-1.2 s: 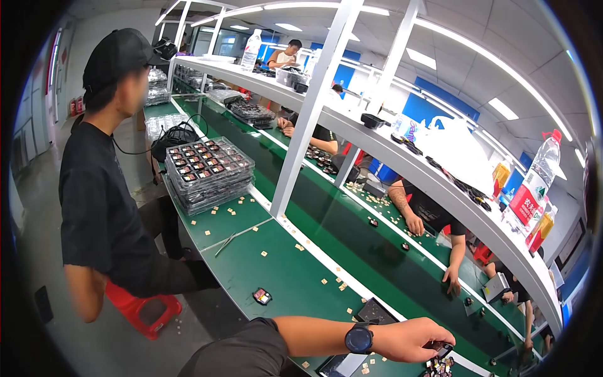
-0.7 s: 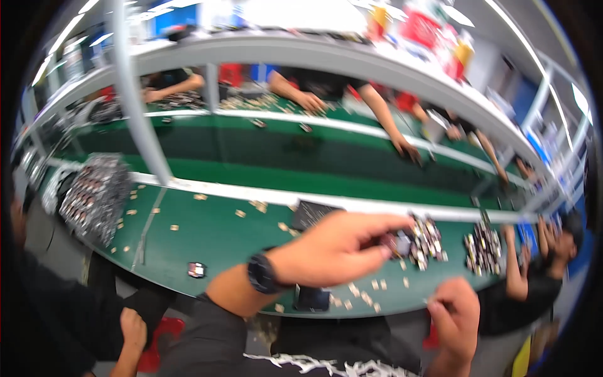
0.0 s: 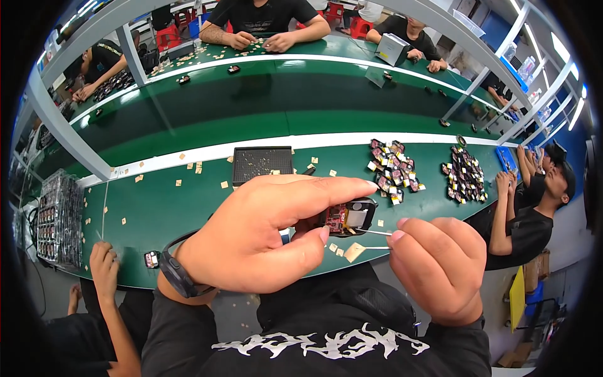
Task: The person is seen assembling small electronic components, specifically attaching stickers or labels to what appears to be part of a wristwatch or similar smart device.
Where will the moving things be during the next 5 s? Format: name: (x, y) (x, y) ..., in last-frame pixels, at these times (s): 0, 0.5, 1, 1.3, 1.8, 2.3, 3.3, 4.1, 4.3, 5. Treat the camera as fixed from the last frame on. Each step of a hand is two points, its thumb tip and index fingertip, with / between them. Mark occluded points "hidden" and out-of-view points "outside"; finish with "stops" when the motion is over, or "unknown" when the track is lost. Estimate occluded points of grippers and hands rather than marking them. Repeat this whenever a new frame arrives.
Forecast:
black smartwatch casing with red circuit board: (349, 218) (354, 216) (354, 218) (355, 223) (337, 214) (327, 209) (356, 218) (353, 231) (355, 223) (353, 228)
metal tweezers: (379, 240) (362, 240) (363, 243) (365, 242) (363, 252) (344, 253) (360, 245) (358, 260) (360, 250) (358, 256)
left hand: (313, 237)/(359, 190) (324, 231)/(363, 188) (328, 230)/(358, 188) (330, 232)/(360, 194) (314, 227)/(346, 187) (307, 219)/(335, 176) (323, 231)/(362, 185) (321, 245)/(360, 201) (327, 238)/(361, 195) (324, 238)/(361, 198)
right hand: (402, 247)/(403, 234) (388, 248)/(387, 230) (388, 254)/(387, 235) (394, 252)/(394, 233) (388, 275)/(395, 254) (370, 275)/(375, 250) (388, 261)/(384, 240) (387, 269)/(379, 253) (388, 264)/(382, 246) (386, 268)/(379, 252)

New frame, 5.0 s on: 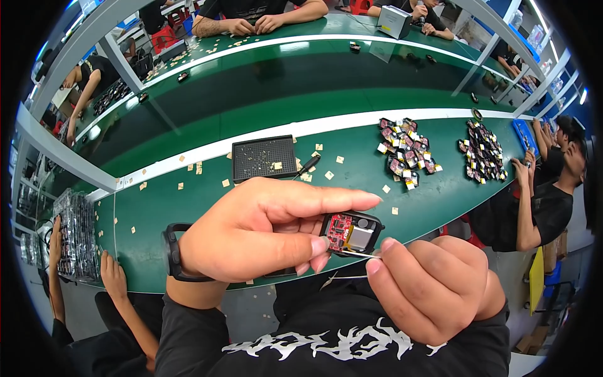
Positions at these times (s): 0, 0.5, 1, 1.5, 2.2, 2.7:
black smartwatch casing with red circuit board: (351, 235) (372, 212) (345, 172) (306, 146) (151, 129) (162, 133)
metal tweezers: (359, 266) (377, 249) hidden hidden (444, 198) (434, 194)
left hand: (317, 248)/(361, 197) (366, 232)/(392, 187) (336, 182)/(357, 147) (300, 159)/(317, 111) (152, 177)/(133, 84) (164, 177)/(142, 86)
right hand: (392, 277)/(382, 263) (409, 263)/(400, 246) (424, 228)/(421, 230) (464, 217)/(469, 202) (449, 212)/(451, 204) (437, 203)/(442, 198)

